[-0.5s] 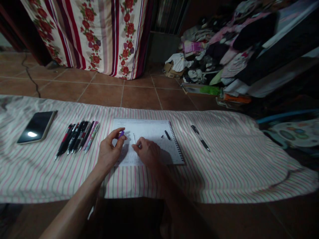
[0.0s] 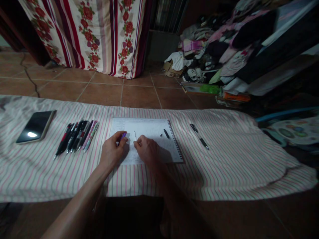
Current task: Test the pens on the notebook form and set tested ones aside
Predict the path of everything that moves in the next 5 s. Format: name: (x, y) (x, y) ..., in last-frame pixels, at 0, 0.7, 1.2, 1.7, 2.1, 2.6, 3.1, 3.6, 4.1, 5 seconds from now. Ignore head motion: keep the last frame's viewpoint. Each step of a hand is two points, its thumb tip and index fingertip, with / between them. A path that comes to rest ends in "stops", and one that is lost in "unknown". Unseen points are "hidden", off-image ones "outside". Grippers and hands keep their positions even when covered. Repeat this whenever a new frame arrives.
purple pen barrel: (122, 137) (128, 139) (132, 140) (127, 139) (128, 139) (129, 139) (132, 140) (132, 140) (135, 133) (149, 138)
thin ink refill: (136, 137) (137, 137) (137, 136) (137, 135) (138, 138) (137, 137) (138, 137) (139, 137) (149, 127) (167, 127)
left hand: (126, 138)/(126, 133) (127, 141)/(129, 137) (128, 142)/(134, 138) (120, 142)/(123, 136) (120, 140)/(123, 135) (126, 140)/(129, 137) (128, 140)/(131, 138) (127, 140)/(132, 138) (132, 136)/(135, 132) (149, 141)/(151, 139)
right hand: (136, 142)/(138, 144) (136, 140)/(138, 143) (137, 140)/(138, 142) (137, 138)/(138, 141) (140, 138)/(141, 137) (138, 142)/(140, 143) (138, 143)/(139, 144) (142, 141)/(140, 144) (149, 132)/(148, 133) (165, 126)/(164, 129)

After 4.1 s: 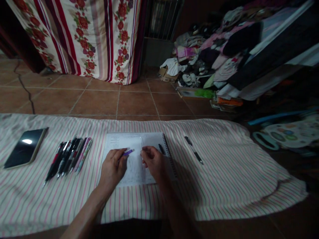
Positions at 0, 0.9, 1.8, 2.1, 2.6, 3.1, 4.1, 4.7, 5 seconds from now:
purple pen barrel: (128, 153) (143, 158) (137, 157) (137, 158) (137, 156) (135, 155) (129, 154) stops
thin ink refill: (142, 146) (158, 148) (146, 149) (146, 149) (144, 147) (143, 148) (138, 145) stops
left hand: (125, 156)/(128, 151) (142, 161)/(144, 159) (138, 160)/(141, 157) (138, 160)/(141, 157) (137, 158)/(139, 156) (135, 158)/(137, 155) (131, 156)/(133, 154) stops
right hand: (142, 151)/(142, 151) (157, 147)/(157, 149) (142, 154)/(140, 152) (142, 155)/(140, 151) (141, 157)/(138, 149) (144, 151)/(139, 148) (164, 149)/(162, 146) (162, 152)/(161, 149) (164, 150)/(163, 145)

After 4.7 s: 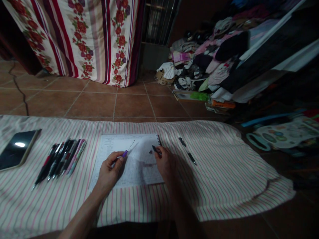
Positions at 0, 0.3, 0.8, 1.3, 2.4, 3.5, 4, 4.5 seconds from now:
thin ink refill: (131, 145) (132, 146) (131, 148) (133, 149) (135, 151) (137, 153) stops
black pen grip section: (156, 149) (157, 146) (152, 146) (149, 144) (150, 147) (147, 148) (145, 148) (144, 149)
right hand: (156, 153)/(155, 149) (157, 150)/(156, 146) (154, 148)/(152, 145) (150, 147)/(150, 143) (154, 145)/(155, 141) (151, 145)/(153, 142) (149, 146)/(151, 142) (149, 147)/(150, 143)

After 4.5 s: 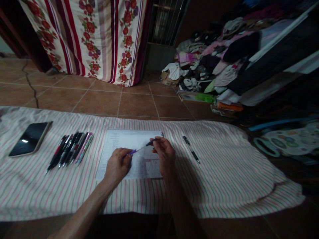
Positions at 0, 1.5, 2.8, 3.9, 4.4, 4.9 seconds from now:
black pen grip section: (150, 143) (150, 144) (144, 146) (141, 147) stops
right hand: (154, 142)/(156, 138) (153, 142)/(155, 139) (147, 144)/(148, 141) (142, 147)/(144, 143) stops

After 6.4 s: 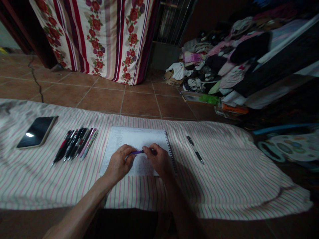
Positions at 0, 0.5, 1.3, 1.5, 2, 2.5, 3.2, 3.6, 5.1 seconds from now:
black pen grip section: (147, 151) (144, 144) (143, 145) (145, 145) (145, 144) (146, 146) (145, 145) (147, 145) (149, 146)
right hand: (144, 147)/(147, 154) (144, 145)/(145, 139) (144, 146)/(144, 139) (144, 146)/(142, 141) (143, 147)/(142, 139) (143, 146)/(144, 148) (146, 146)/(144, 143) (144, 145)/(144, 145) (145, 145)/(145, 149)

